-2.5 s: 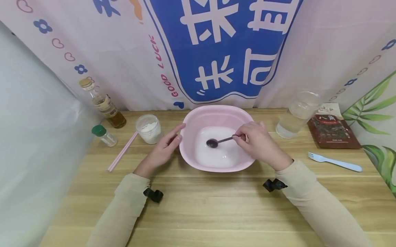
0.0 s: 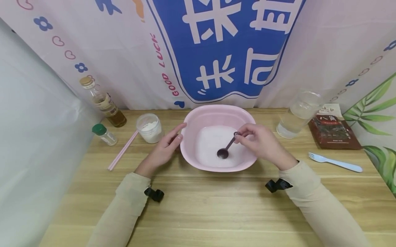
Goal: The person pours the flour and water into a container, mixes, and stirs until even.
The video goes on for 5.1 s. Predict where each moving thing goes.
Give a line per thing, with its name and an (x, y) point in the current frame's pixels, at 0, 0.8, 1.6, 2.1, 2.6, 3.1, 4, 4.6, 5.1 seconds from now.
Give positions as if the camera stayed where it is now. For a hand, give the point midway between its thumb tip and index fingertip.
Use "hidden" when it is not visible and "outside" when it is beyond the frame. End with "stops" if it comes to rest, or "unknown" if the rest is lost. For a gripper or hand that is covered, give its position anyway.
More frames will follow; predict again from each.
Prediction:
dark brown long-handled spoon: (231, 143) (223, 152) (244, 138) (221, 143) (240, 135) (235, 152) (226, 150) (245, 143) (221, 143)
right hand: (231, 138) (226, 150) (244, 134) (224, 140) (242, 136) (241, 148) (231, 149) (249, 143) (225, 142)

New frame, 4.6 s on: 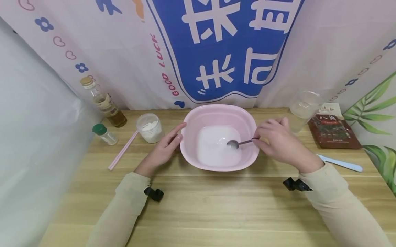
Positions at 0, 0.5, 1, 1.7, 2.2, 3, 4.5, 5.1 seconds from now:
dark brown long-handled spoon: (245, 142) (220, 143) (242, 130) (220, 145) (238, 131) (239, 132) (230, 131) (234, 148)
right hand: (248, 142) (225, 141) (244, 131) (223, 144) (239, 133) (241, 133) (231, 134) (239, 146)

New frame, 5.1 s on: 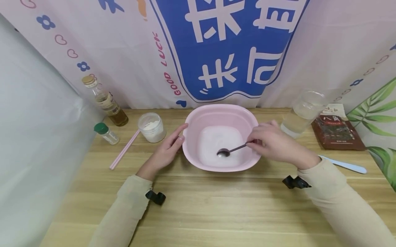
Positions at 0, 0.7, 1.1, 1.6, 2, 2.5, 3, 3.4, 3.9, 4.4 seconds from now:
dark brown long-handled spoon: (237, 148) (227, 152) (234, 133) (239, 155) (225, 137) (247, 134) (251, 137) (260, 138) (290, 150) (302, 174)
right hand: (241, 146) (231, 148) (235, 134) (242, 151) (229, 140) (252, 137) (261, 142) (269, 144) (302, 164) (311, 186)

